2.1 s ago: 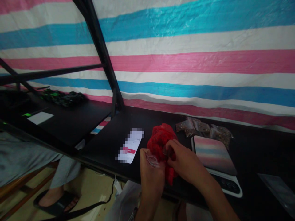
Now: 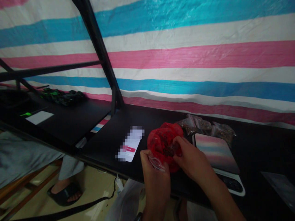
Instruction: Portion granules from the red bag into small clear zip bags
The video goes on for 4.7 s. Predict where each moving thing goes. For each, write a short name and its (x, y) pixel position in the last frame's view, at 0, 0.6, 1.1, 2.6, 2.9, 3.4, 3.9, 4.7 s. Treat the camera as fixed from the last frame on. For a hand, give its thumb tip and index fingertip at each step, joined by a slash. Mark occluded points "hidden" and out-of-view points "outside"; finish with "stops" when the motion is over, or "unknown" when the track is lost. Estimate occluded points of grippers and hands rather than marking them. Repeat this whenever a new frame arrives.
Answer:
red plastic bag: (165, 144) (167, 144) (169, 145) (162, 137) stops
small clear zip bag: (156, 163) (159, 162) (153, 158) (167, 142) (165, 141) (169, 144) (166, 142) (149, 138)
small clear measuring cup: (172, 149) (175, 151) (175, 152) (171, 135) (169, 137) (175, 135) (167, 138) (159, 139)
left hand: (163, 161)/(154, 156) (167, 159)/(159, 155) (166, 154)/(155, 151) (172, 138)/(170, 138) (172, 138)/(167, 138) (172, 143)/(171, 137) (169, 145)/(167, 136) (153, 137)/(154, 131)
right hand: (177, 155)/(173, 148) (182, 159)/(176, 151) (175, 160)/(172, 153) (174, 138)/(173, 132) (172, 141)/(171, 135) (179, 140)/(178, 133) (171, 146)/(168, 137) (165, 138)/(164, 134)

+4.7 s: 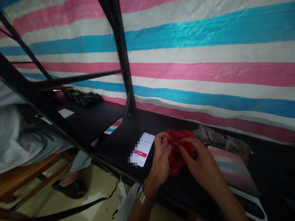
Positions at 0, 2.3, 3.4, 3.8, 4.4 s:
small clear zip bag: (165, 145) (231, 164) (216, 157) (222, 161) (216, 158)
left hand: (169, 145)/(169, 139) (190, 157)/(189, 159) (204, 146)/(206, 154) (209, 148)/(208, 151) (207, 147)/(207, 151)
right hand: (180, 147)/(178, 143) (238, 152)/(233, 154) (222, 150)/(222, 142) (229, 144)/(231, 136) (218, 145)/(222, 137)

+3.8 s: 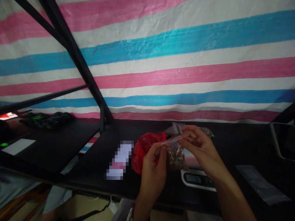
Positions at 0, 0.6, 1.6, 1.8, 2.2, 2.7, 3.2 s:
small clear zip bag: (175, 154) (170, 153) (181, 147) (211, 129) (198, 133) (208, 140) (208, 140)
left hand: (167, 145)/(170, 147) (165, 145)/(168, 148) (159, 149)/(163, 143) (136, 149)/(141, 148) (135, 151)/(128, 147) (137, 160)/(138, 146) (143, 155)/(143, 142)
right hand: (178, 138)/(182, 130) (171, 141)/(175, 133) (184, 135)/(190, 128) (216, 122)/(224, 122) (196, 129)/(195, 128) (169, 145)/(160, 135) (167, 147)/(161, 137)

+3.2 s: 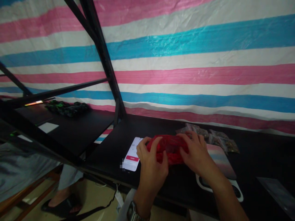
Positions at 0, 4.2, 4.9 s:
red plastic bag: (168, 149) (168, 156) (168, 156)
right hand: (183, 147)/(176, 136) (228, 185)/(215, 150) (231, 168)/(230, 153)

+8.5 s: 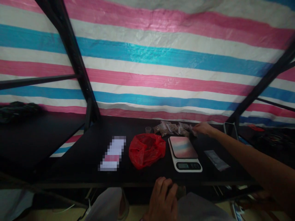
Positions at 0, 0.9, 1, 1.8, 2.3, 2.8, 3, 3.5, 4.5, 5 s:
red plastic bag: (147, 150) (147, 150) (147, 150) (147, 150) (147, 149) (147, 148) (148, 148) (148, 148) (149, 144) (149, 147)
small clear zip bag: (193, 131) (159, 164) (159, 161) (149, 155) (150, 139) (149, 140) (149, 140) (152, 135) (198, 140) (201, 143)
left hand: (168, 192)/(177, 185) (158, 157)/(156, 168) (158, 155)/(157, 165) (142, 152)/(147, 159) (137, 153)/(139, 147) (136, 149)/(133, 146) (137, 149)/(133, 146) (142, 156)/(138, 146) (143, 153)/(146, 153) unknown
right hand: (190, 126)/(191, 126) (154, 173)/(162, 169) (155, 165)/(161, 165) (154, 145)/(149, 145) (153, 135)/(154, 131) (152, 135)/(148, 133) (153, 135)/(148, 133) (157, 132)/(153, 130) (206, 141)/(207, 140) (181, 128)/(182, 129)

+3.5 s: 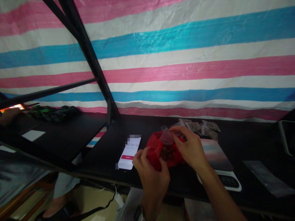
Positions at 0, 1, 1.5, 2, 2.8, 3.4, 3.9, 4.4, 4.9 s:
red plastic bag: (164, 151) (165, 145) (165, 149) (165, 149) (165, 149) (165, 149) (165, 149) (165, 149) (170, 153)
small clear zip bag: (167, 137) (232, 144) (236, 148) stops
small clear zip bag: (210, 129) (210, 129) (211, 127) (212, 126) (183, 139) (167, 139) (166, 142) (175, 142) (169, 137)
left hand: (157, 159)/(152, 149) (158, 157)/(161, 156) unknown
right hand: (173, 134)/(168, 131) (246, 147)/(248, 144) (206, 128)/(207, 129) (214, 124)/(214, 120) (178, 147)/(177, 137) (166, 147)/(165, 139) (168, 146)/(167, 140) (177, 136)/(178, 129) (172, 135)/(172, 130)

